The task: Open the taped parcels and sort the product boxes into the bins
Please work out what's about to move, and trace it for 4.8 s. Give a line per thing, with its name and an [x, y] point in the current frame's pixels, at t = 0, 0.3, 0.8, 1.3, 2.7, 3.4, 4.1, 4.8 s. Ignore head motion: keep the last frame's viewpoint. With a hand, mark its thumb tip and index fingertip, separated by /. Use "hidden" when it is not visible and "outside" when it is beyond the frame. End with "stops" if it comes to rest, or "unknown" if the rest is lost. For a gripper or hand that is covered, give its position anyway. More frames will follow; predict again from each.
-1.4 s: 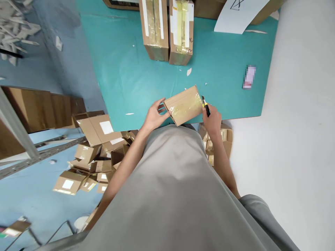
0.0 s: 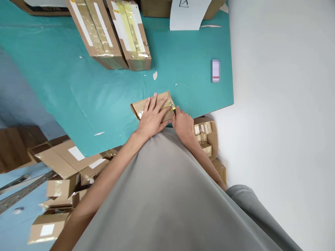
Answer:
taped brown cardboard parcel: [153, 109] [151, 110] [151, 110] [155, 112] [127, 121] [138, 120] stops
black and yellow utility knife: [174, 109] [174, 110] [177, 122] [177, 116] [180, 116] stops
left hand: [170, 121]/[173, 107] [172, 123]/[175, 107] [171, 123]/[174, 108] [171, 124]/[175, 109] [103, 134]/[104, 125] [116, 129]/[116, 122] [135, 137]/[126, 125] [126, 137]/[122, 127]
right hand: [176, 115]/[176, 108] [176, 114]/[176, 110] [176, 124]/[178, 121] [176, 118]/[177, 116] [156, 106]/[154, 107] [161, 113]/[160, 107] [148, 115]/[152, 91] [173, 113]/[172, 102]

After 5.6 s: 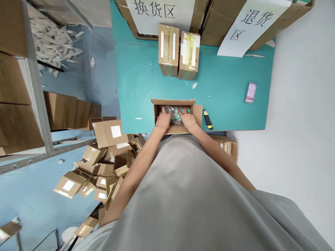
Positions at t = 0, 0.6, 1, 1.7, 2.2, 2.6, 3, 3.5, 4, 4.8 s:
clear bubble wrap piece: [175, 114] [176, 115] [194, 93] [183, 90] stops
green and pink product box: [178, 114] [178, 114] [178, 114] [178, 114] [174, 114] [170, 112] [168, 98] [167, 21] hidden hidden
left hand: [169, 119]/[172, 112] [171, 117]/[175, 111] [192, 95]/[194, 90] [178, 108]/[181, 104] [166, 117]/[166, 111] [164, 117]/[161, 104] [165, 109]/[158, 99] [166, 63]/[162, 61] [166, 13]/outside [133, 47]/[88, 19]
right hand: [183, 118]/[178, 110] [179, 120]/[177, 113] [194, 101]/[195, 91] [206, 97]/[211, 88] [182, 114]/[179, 112] [181, 117]/[178, 108] [175, 112]/[179, 97] [174, 41]/[182, 28] outside [95, 12]/outside

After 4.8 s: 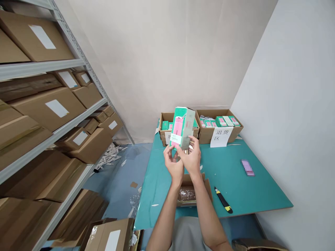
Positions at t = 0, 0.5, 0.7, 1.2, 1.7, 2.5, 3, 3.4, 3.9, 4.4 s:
green and pink product box: [182, 128] [174, 135] [177, 133] [205, 130] [216, 134] [220, 135] [224, 134] [223, 133] [226, 134] [220, 135]
left hand: [184, 150]/[173, 146] [176, 152]/[175, 148] [181, 151]/[173, 146] [192, 150]/[186, 144] [202, 151]/[187, 146] [202, 152]/[190, 147] [205, 153]/[194, 147] [203, 151]/[194, 147] [205, 153]/[195, 148] [205, 153]/[190, 149]
right hand: [179, 146]/[188, 137] [179, 149]/[186, 141] [182, 148]/[188, 139] [198, 143]/[202, 136] [205, 145]/[208, 135] [207, 145]/[209, 136] [208, 144]/[209, 137] [208, 144]/[209, 136] [209, 145]/[210, 136] [204, 145]/[208, 136]

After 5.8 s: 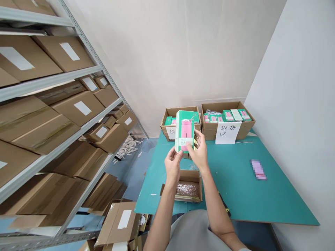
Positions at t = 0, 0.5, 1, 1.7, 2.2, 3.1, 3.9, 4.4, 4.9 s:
green and pink product box: [185, 131] [184, 132] [187, 132] [187, 133] [186, 142] [196, 161] [188, 167] [189, 164] [184, 156]
left hand: [181, 149]/[178, 146] [179, 149]/[180, 145] [187, 152]/[175, 144] [189, 154]/[177, 147] [179, 151]/[181, 152] [183, 170]/[178, 163] [183, 150]/[177, 143] [178, 155]/[178, 152] [165, 155]/[174, 157]
right hand: [186, 142]/[193, 131] [188, 141]/[192, 134] [187, 141]/[194, 132] [189, 140]/[197, 130] [187, 152]/[195, 131] [203, 165]/[207, 154] [200, 171]/[193, 180] [203, 163]/[195, 166] [192, 147]/[194, 146]

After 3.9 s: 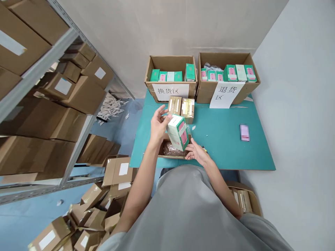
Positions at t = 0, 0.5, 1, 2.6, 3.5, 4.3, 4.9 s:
clear bubble wrap piece: [189, 130] [189, 130] [189, 130] [189, 130] [189, 130] [186, 131] [169, 129]
green and pink product box: [178, 132] [179, 130] [173, 121] [186, 95] [179, 69] stops
left hand: [172, 115]/[165, 105] [167, 120]/[167, 116] [150, 120]/[162, 123] [181, 102]/[179, 102] unknown
right hand: [190, 137]/[183, 144] [195, 129]/[186, 132] [184, 112]/[186, 110] [188, 103]/[188, 101] [177, 85]/[174, 82] [186, 132]/[192, 129] [178, 129]/[181, 130]

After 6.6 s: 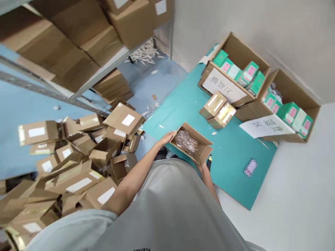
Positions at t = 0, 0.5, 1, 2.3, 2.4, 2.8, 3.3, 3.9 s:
taped brown cardboard parcel: [189, 144] [151, 145] outside hidden hidden hidden hidden hidden
clear bubble wrap piece: [187, 142] [149, 146] [2, 250] hidden hidden hidden hidden hidden
parcel with yellow tape and white labels: [224, 116] [224, 116] [224, 116] [224, 116] [224, 116] [224, 116] [222, 119] [189, 143]
left hand: [177, 131]/[177, 134] [130, 149]/[135, 147] outside [213, 155]/[210, 156] [217, 163]/[214, 164] [205, 135]/[203, 133] [194, 138]/[193, 138] [186, 134]/[185, 130]

